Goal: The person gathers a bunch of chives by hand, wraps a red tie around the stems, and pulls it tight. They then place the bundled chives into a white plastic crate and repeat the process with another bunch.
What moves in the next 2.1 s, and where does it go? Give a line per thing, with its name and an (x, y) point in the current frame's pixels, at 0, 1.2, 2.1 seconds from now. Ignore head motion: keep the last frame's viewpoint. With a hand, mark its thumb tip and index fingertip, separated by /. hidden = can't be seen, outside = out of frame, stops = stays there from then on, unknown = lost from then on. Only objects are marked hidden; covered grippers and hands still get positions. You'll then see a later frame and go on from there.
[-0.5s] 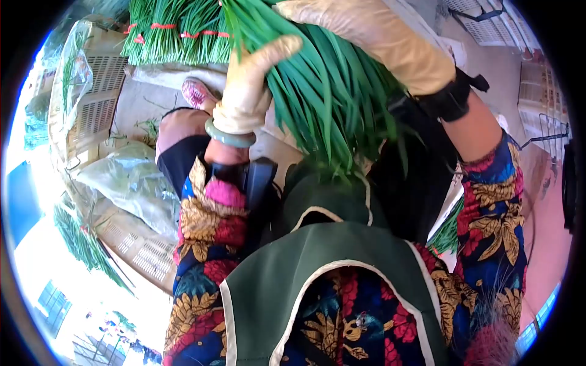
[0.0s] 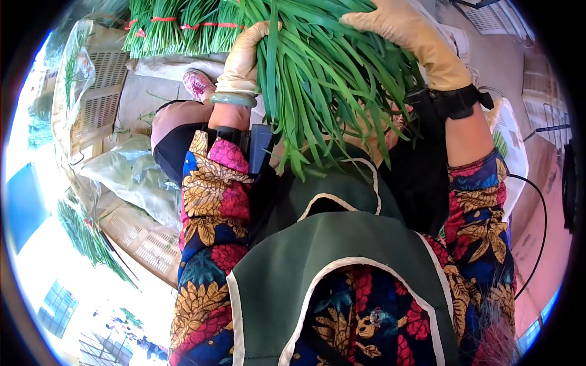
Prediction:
bunch of green chives with red tie: (320, 64) (315, 52) (318, 50)
right hand: (348, 20)/outside (361, 12)/(337, 12) (388, 25)/(382, 17)

